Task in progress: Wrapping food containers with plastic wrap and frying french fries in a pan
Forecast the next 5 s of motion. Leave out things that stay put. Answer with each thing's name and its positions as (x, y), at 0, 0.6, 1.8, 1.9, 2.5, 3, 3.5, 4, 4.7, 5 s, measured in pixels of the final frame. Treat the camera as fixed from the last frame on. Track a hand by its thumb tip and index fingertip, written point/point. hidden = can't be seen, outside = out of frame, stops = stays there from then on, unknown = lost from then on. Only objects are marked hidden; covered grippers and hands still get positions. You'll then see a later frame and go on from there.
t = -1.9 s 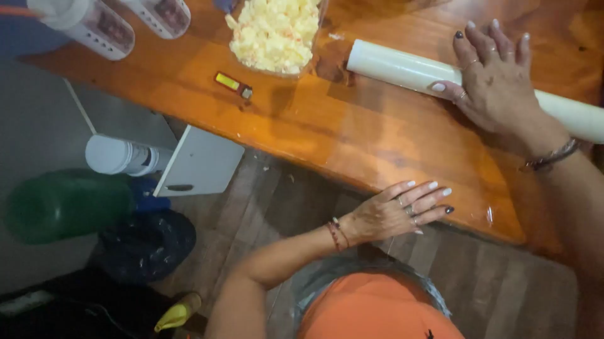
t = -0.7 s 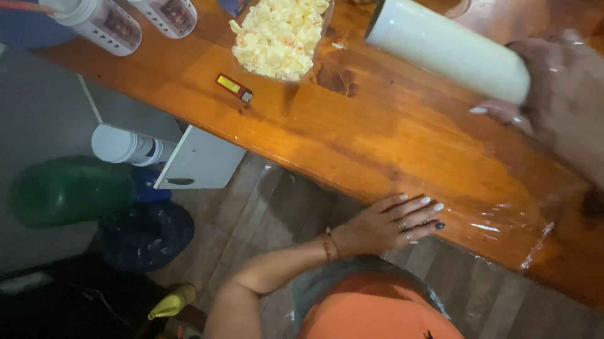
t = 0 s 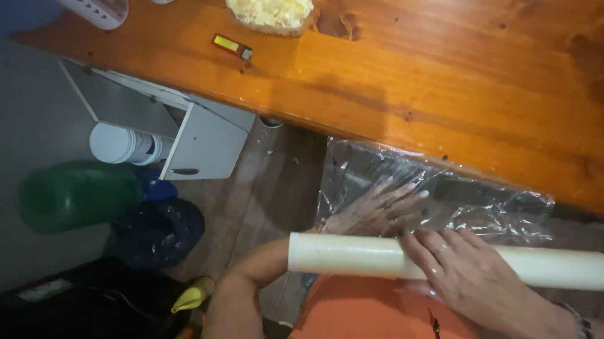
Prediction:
roll of plastic wrap: (453, 264) (400, 253) (455, 119) (455, 113) (444, 51) (458, 63) (452, 74) (465, 62) (479, 46) (471, 30)
left hand: (374, 265)/(361, 267) (273, 246)/(275, 247) (415, 193)/(436, 167) (409, 194)/(439, 165) (408, 191)/(438, 161) (413, 200)/(435, 163) (456, 196)/(494, 162) (454, 196)/(500, 163) (467, 186)/(500, 162) (461, 193)/(501, 162)
right hand: (401, 283)/(406, 233) (363, 267)/(370, 231) (395, 122)/(419, 87) (398, 115)/(416, 83) (418, 69)/(426, 25) (433, 51)/(438, 13) (441, 89)/(464, 67) (460, 48)/(459, 60) (462, 65)/(474, 52) (471, 56)/(475, 32)

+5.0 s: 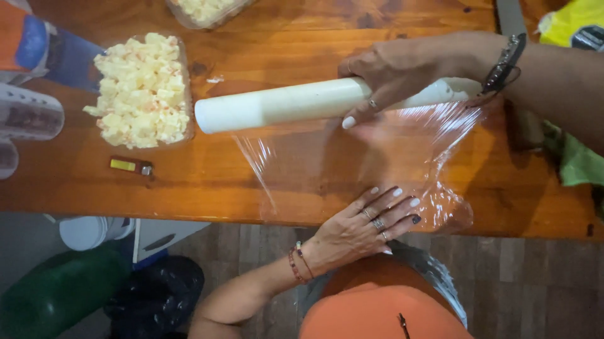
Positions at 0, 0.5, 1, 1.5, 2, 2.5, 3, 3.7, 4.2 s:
roll of plastic wrap: (349, 98) (348, 83) (353, 70) (365, 65) (357, 70) (382, 64) (378, 50) (383, 47) (377, 31)
left hand: (393, 247)/(417, 216) (396, 243)/(416, 217) (387, 263)/(405, 236) (226, 102)/(195, 55) (200, 75)/(186, 48) (229, 91)/(224, 14) (224, 29)/(214, 5) (243, 50)/(239, 4) (228, 33)/(224, 3)
right hand: (355, 125)/(355, 95) (351, 101)/(359, 86) (355, 63)/(335, 66) (361, 54)/(340, 41) (449, 106)/(415, 56) (506, 95)/(482, 48) (512, 113)/(474, 42) (503, 86)/(472, 58) (499, 54)/(473, 20)

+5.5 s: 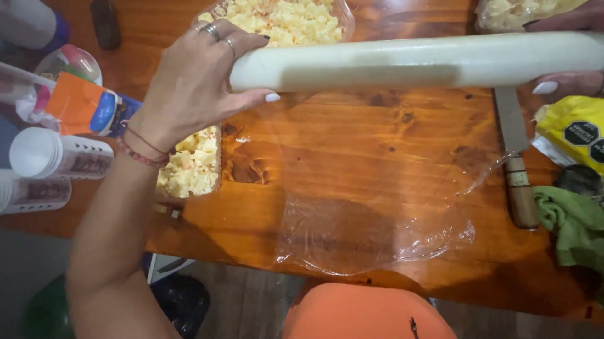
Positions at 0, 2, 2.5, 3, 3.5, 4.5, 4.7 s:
roll of plastic wrap: (420, 62) outside outside (371, 217) (377, 195) (370, 201) (370, 201)
small clear container of potato salad: (187, 153) (187, 153) (187, 153) (187, 153) (187, 153) (184, 145) (188, 140)
left hand: (272, 94)/(262, 42) outside outside (359, 235)/(364, 214) (374, 213)/(379, 182) (184, 211)/(192, 201) (176, 202)/(189, 197)
right hand: (524, 96)/(519, 37) outside outside (440, 322)/(424, 321) (442, 318)/(428, 306) (198, 120)/(197, 115) (181, 94)/(182, 93)

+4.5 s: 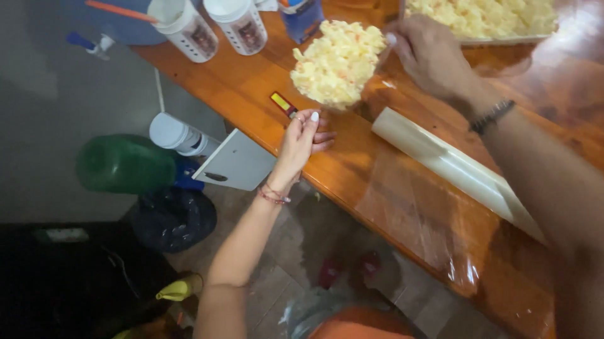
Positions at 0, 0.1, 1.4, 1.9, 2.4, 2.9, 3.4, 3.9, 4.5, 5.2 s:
small clear container of potato salad: (339, 64) (338, 63) (376, 93) (471, 259) stops
left hand: (315, 117)/(321, 114) (314, 105)/(320, 110) (315, 107)/(325, 111) (415, 229)/(409, 234) (421, 218)/(410, 224) (412, 223)/(413, 220) (373, 235)/(371, 217) (357, 246)/(358, 244) (321, 275)/(315, 276) (315, 273)/(307, 280)
right hand: (393, 37)/(389, 35) (376, 13)/(374, 15) unknown

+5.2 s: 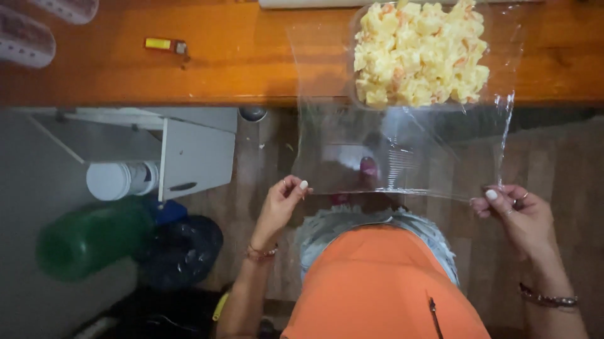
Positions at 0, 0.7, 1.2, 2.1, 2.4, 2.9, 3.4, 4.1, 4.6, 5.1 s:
small clear container of potato salad: (419, 55) (419, 55) (419, 55) (419, 55) (420, 59) (418, 68) (414, 71) (416, 62) stops
left hand: (304, 184)/(303, 195) (288, 172)/(285, 182) (322, 143)/(304, 125) (343, 45)/(336, 50) (351, 22)/(341, 48) (347, 13)/(338, 39) (342, 44)/(340, 41) (347, 32)/(337, 35) (338, 22)/(328, 19) (494, 117)/(505, 68)
right hand: (489, 192)/(491, 192) (579, 207)/(590, 163) outside/(588, 114) outside/(553, 17) outside (513, 10)/(509, 25) (507, 34)/(490, 28) (486, 27)/(507, 23) (487, 26)/(490, 26) (483, 26)/(481, 29)

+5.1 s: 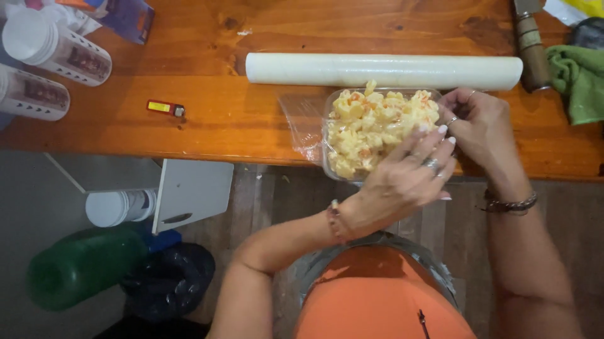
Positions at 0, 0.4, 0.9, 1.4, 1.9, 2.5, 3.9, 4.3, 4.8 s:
roll of plastic wrap: (384, 71) (387, 68) (371, 75) (381, 63) (376, 56) (384, 32) outside outside outside
left hand: (448, 193)/(451, 158) (470, 177)/(445, 143) (448, 178)/(453, 165) (320, 83)/(312, 48) (325, 75)/(312, 35) (325, 46)/(318, 8) outside outside (370, 27)/outside
right hand: (442, 110)/(440, 111) (463, 77)/(473, 70) (384, 88)/(375, 62) (382, 51)/(376, 59) (386, 83)/(382, 56) (385, 28)/(385, 38) outside outside outside

